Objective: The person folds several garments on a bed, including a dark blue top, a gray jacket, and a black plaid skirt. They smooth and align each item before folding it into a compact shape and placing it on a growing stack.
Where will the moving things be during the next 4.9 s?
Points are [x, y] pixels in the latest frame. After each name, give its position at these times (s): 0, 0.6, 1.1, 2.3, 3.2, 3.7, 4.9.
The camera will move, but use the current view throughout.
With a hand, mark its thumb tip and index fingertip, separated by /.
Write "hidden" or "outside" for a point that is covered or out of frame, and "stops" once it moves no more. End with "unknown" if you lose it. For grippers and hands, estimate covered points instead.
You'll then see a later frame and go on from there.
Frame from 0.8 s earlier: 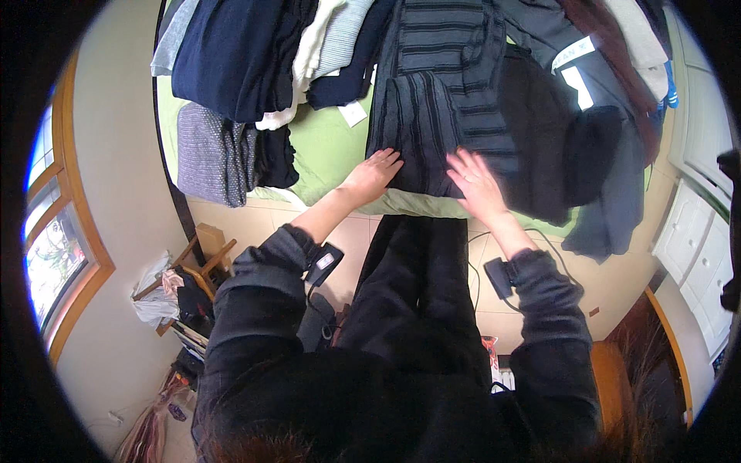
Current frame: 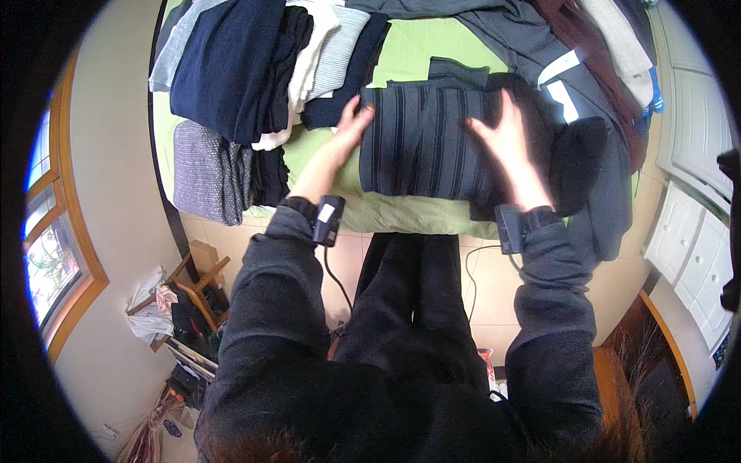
gray and black striped garment: [428, 139] [432, 139] [437, 63] outside stops
black garment: [527, 133] [527, 133] [527, 133] [527, 133] [468, 116] [535, 118] [446, 123]
left hand: [372, 108]/[359, 101] [400, 155]/[402, 162] [403, 62]/[399, 50] [443, 87]/[433, 45] [368, 141]/[355, 130] [409, 168]/[412, 133] [404, 179]/[404, 173]
right hand: [472, 119]/[506, 89] [452, 169]/[487, 180] [501, 92]/[500, 82] [529, 86]/[554, 73] [566, 194]/[593, 190] [467, 134]/[467, 110] outside

